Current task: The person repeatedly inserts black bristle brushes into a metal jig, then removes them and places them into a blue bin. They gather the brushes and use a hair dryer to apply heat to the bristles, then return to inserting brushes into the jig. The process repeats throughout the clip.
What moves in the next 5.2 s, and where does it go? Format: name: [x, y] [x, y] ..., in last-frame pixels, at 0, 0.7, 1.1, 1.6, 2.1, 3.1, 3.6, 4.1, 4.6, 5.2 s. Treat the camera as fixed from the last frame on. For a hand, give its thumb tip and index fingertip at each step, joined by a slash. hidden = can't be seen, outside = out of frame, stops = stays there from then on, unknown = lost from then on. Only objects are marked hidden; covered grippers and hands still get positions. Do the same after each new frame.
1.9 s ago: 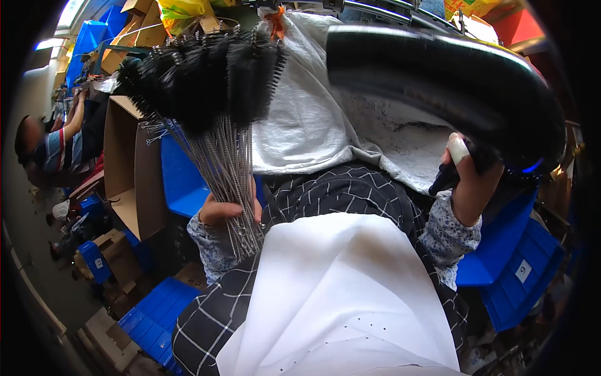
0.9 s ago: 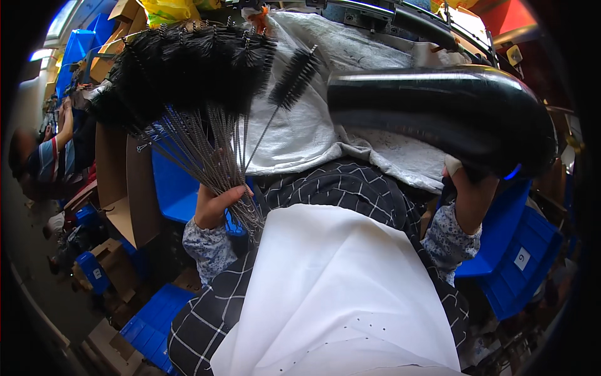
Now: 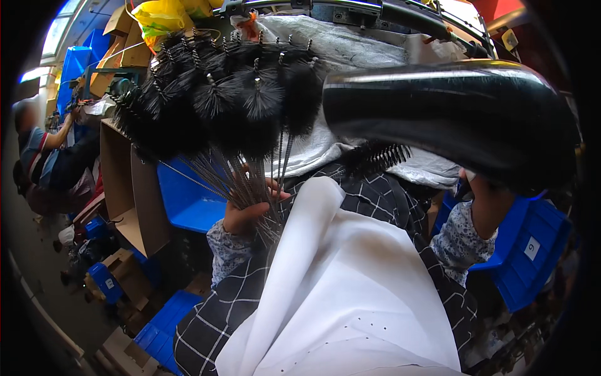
black hair dryer: [465, 115] [452, 88] [453, 87] [453, 108] [456, 97] [472, 70] [482, 81] [466, 72] [469, 89] [489, 95]
bundle of black bristle brushes: [225, 132] [221, 111] [224, 107] [238, 106] [238, 104] [258, 93] [274, 94] [271, 97] [266, 97] [293, 99]
left hand: [264, 207]/[260, 172] [262, 190]/[253, 155] [263, 186]/[246, 150] [271, 183]/[252, 149] [274, 178]/[243, 144] [280, 170]/[253, 143] [286, 170]/[259, 144] [290, 169]/[266, 148] [277, 169]/[262, 148] [283, 160]/[263, 154]
right hand: [472, 162]/[489, 145] [447, 146]/[457, 133] [453, 145]/[462, 128] [456, 149]/[465, 134] [458, 149]/[469, 132] [463, 144]/[483, 128] [477, 146]/[495, 130] [476, 138]/[483, 124] [474, 145]/[487, 129] [481, 157]/[490, 146]

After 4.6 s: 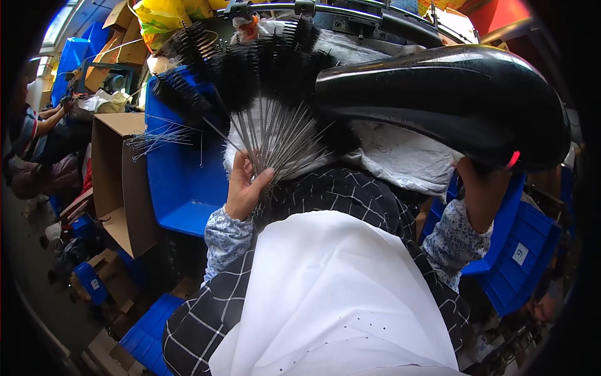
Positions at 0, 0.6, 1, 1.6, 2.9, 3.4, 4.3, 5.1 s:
black hair dryer: [460, 97] [479, 103] [465, 109] [468, 110] [457, 97] [441, 97] [450, 110] [452, 132]
bundle of black bristle brushes: [265, 99] [290, 102] [293, 103] [299, 106] [274, 108] [278, 108] [274, 111] [254, 116]
left hand: [272, 170]/[258, 149] [278, 162]/[258, 156] [281, 166]/[261, 157] [277, 168]/[260, 158] [247, 156]/[246, 142] [252, 143]/[245, 138] [256, 156]/[253, 140] [251, 169]/[248, 150]
right hand: [464, 149]/[476, 134] [470, 161]/[479, 150] [461, 159]/[471, 148] [466, 157]/[479, 144] [447, 152]/[458, 145] [438, 144]/[448, 132] [447, 156]/[457, 144] [443, 169]/[453, 161]

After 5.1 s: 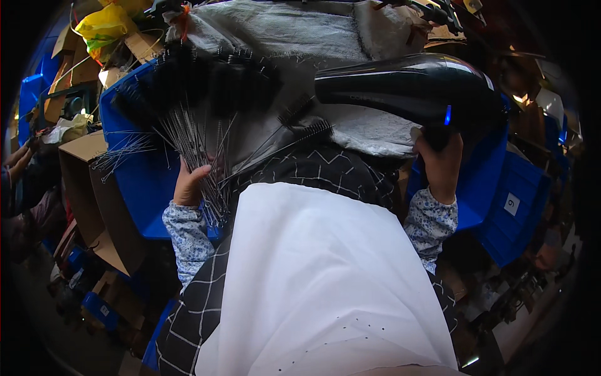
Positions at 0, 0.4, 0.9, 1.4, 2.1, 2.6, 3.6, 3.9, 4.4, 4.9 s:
black hair dryer: [423, 89] [460, 110] [444, 82] [451, 83] [446, 75] [435, 94] [433, 110] [439, 102] [400, 58] [399, 67]
bundle of black bristle brushes: [202, 111] [285, 110] [280, 107] [240, 146] [184, 105] [259, 121] [234, 115] [217, 116] [219, 117] [215, 120]
left hand: [209, 168]/[203, 147] [260, 184]/[241, 147] [255, 184]/[242, 140] [249, 238]/[225, 206] [202, 193]/[173, 168] [234, 186]/[201, 146] [231, 181]/[215, 168] [219, 184]/[204, 174] [210, 176]/[205, 172] [212, 182]/[207, 172]
right hand: [417, 132]/[428, 121] [447, 148]/[455, 144] [439, 134]/[444, 126] [441, 126]/[446, 126] [436, 120]/[440, 118] [437, 138]/[446, 129] [432, 148]/[441, 141] [433, 149]/[441, 140] [392, 115]/[403, 100] [400, 118]/[410, 102]

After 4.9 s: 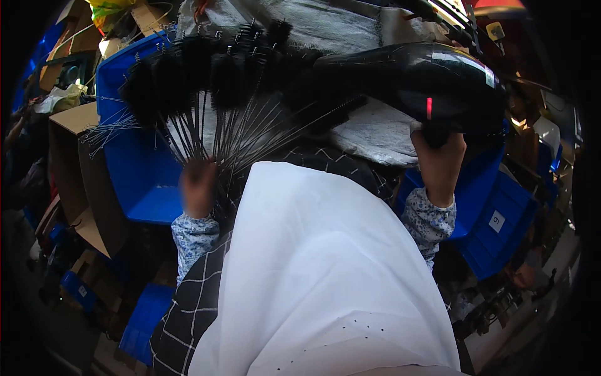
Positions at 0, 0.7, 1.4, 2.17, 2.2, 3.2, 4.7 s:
black hair dryer: [423, 83] [434, 77] [434, 122] [440, 152] [440, 154] [462, 165] hidden
bundle of black bristle brushes: [221, 103] [249, 101] [263, 100] [258, 103] [257, 103] [214, 107] [95, 73]
left hand: [210, 168]/[205, 157] [233, 164]/[223, 159] [248, 174]/[223, 143] [239, 188]/[231, 153] [233, 187]/[227, 152] [185, 219]/[198, 188] [148, 134]/[148, 83]
right hand: [415, 132]/[427, 118] [419, 128]/[428, 121] [429, 159]/[437, 153] [428, 185]/[436, 181] [427, 188]/[435, 184] [447, 195]/[451, 184] [446, 78]/[458, 72]

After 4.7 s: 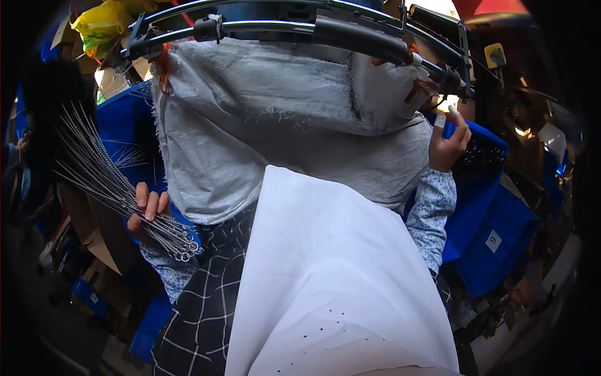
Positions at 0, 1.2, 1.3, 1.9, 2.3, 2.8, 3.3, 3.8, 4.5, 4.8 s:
bundle of black bristle brushes: [85, 150] [138, 175] [134, 168] [184, 158] [181, 158] [181, 154] [191, 155] stops
black bristle brush with wire handle: hidden hidden hidden hidden hidden hidden [201, 76] [502, 148] [402, 5] [399, 3]
left hand: [137, 220]/[128, 171] [195, 180]/[174, 158] [198, 177]/[173, 156] [234, 205]/[236, 174] [104, 163]/[108, 150] [144, 143]/[151, 128] [124, 132]/[129, 116] [135, 88]/[145, 79] [133, 121]/[136, 116] [121, 115]/[126, 109]
right hand: [432, 118]/[446, 110] [163, 199]/[137, 140] [167, 196]/[140, 141] [208, 166]/[198, 121] [211, 142]/[200, 127] [206, 131]/[200, 120] [209, 98]/[209, 86] [494, 142]/[484, 115] outside outside

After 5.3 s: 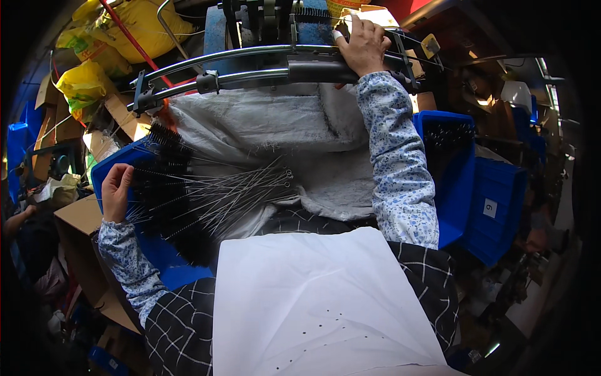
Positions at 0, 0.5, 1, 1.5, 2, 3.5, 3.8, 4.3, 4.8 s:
black bristle brush with wire handle: [340, 21] [318, 16] [294, 13] [287, 12] [368, 19] hidden hidden hidden hidden
black bristle brush with wire handle: [171, 176] [109, 187] [84, 223] [136, 172] [181, 153] [338, 17] [339, 18] [307, 15] [278, 15]
black bristle brush with wire handle: hidden hidden hidden hidden hidden [127, 188] [117, 193] [122, 196] [139, 189]
left hand: [128, 167]/[132, 167] [55, 186]/[54, 176] [36, 226]/[32, 222] [65, 171]/[67, 156] [90, 148]/[94, 129] [67, 209]/[66, 198] [54, 212]/[49, 201] [59, 216]/[53, 204] [65, 203]/[62, 186]
right hand: [338, 32]/[350, 13] [323, 32]/[331, 15] [306, 30]/[314, 14] [297, 30]/[303, 14] [364, 17]/[365, 12] [334, 19]/[323, 11] [342, 34]/[352, 19] [314, 30]/[321, 13] [287, 29]/[293, 14]

